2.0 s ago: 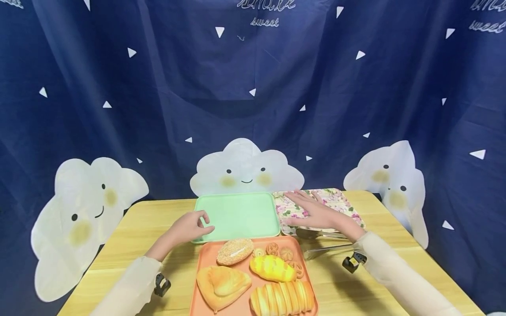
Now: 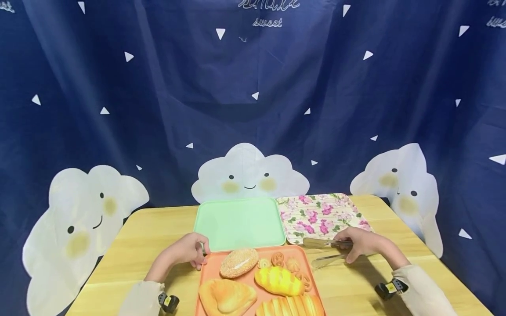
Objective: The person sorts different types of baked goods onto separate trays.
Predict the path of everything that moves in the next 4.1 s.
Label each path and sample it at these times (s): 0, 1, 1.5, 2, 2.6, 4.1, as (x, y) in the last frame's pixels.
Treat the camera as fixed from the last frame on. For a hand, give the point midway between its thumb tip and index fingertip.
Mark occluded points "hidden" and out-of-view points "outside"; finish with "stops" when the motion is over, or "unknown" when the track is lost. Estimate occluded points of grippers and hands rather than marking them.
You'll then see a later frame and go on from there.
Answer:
metal tongs: (338, 250) (309, 226) (304, 232) (283, 234) (273, 235) (271, 224)
oval seeded bread roll: (239, 262) (239, 262) (239, 262) (239, 262) (239, 262) (238, 240)
right hand: (341, 257) (307, 229) (301, 236) (282, 237) (271, 239) (277, 224)

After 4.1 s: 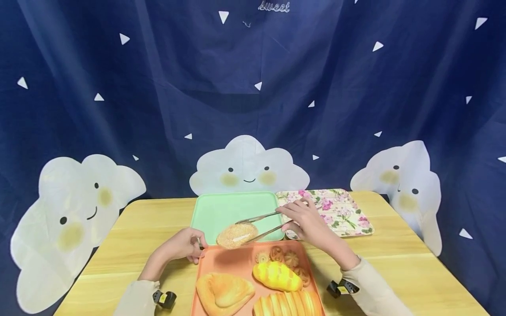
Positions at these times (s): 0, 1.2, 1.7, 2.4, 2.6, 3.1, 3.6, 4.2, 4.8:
metal tongs: (273, 221) (366, 182) (371, 189) (374, 201) (376, 203) (374, 205) (375, 205) (375, 188) (311, 199)
oval seeded bread roll: (237, 235) (321, 174) (332, 181) (338, 193) (339, 195) (338, 198) stops
right hand: (277, 220) (363, 184) (369, 189) (371, 200) (373, 202) (370, 205) (371, 205) (369, 187) (307, 198)

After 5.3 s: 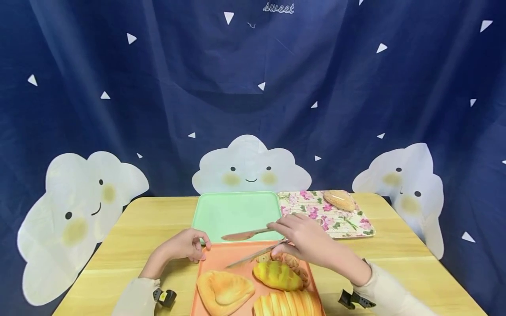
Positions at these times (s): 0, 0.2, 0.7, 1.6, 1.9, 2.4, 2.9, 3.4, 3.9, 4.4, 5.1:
metal tongs: (270, 240) (264, 251) (265, 263) (264, 263) (263, 260) (268, 244) (297, 209) (328, 192) (342, 192) (348, 196) (349, 200)
triangular pastry: (224, 291) (224, 291) (224, 291) (225, 284) (222, 281) (219, 259) (248, 207) (279, 182) (299, 182) (309, 192) (313, 198)
right hand: (267, 241) (262, 253) (262, 265) (264, 266) (264, 263) (267, 247) (298, 211) (326, 195) (340, 194) (345, 200) (345, 204)

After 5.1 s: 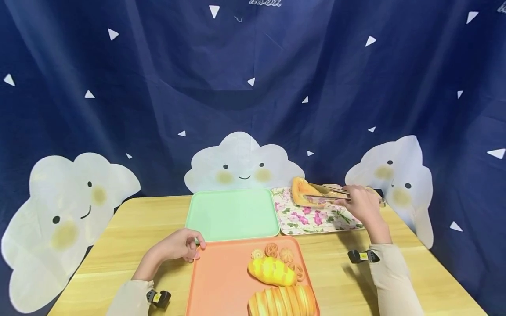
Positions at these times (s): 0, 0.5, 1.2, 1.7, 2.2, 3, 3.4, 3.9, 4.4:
metal tongs: (342, 194) (341, 195) (341, 197) (342, 197) (339, 197) (328, 185) (331, 184) (323, 188) (314, 195)
triangular pastry: (306, 194) (306, 196) (306, 197) (304, 197) (301, 201) (296, 199) stops
right hand: (338, 198) (338, 200) (338, 200) (338, 200) (335, 201) (326, 185) (327, 184) (321, 188) (312, 196)

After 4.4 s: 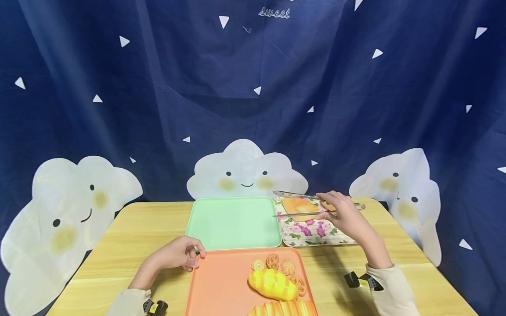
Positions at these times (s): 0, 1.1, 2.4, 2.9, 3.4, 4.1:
metal tongs: (318, 205) (298, 222) (295, 252) (294, 253) (296, 250) (323, 212)
yellow croissant: (273, 284) (273, 284) (273, 284) (273, 283) (272, 276) (284, 229)
right hand: (316, 206) (303, 220) (303, 256) (301, 253) (302, 247) (326, 210)

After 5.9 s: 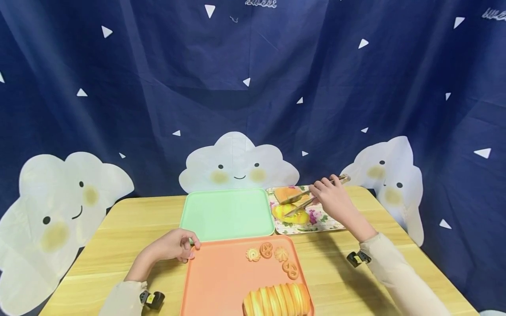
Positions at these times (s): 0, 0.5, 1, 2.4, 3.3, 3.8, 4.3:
metal tongs: (311, 196) (313, 197) (314, 196) (290, 267) (290, 272) (285, 263) (294, 240)
ridged bread loaf: (276, 301) (276, 301) (276, 301) (276, 301) (278, 303) (270, 288) (274, 257)
right hand: (311, 195) (313, 195) (317, 198) (298, 268) (299, 277) (295, 266) (302, 240)

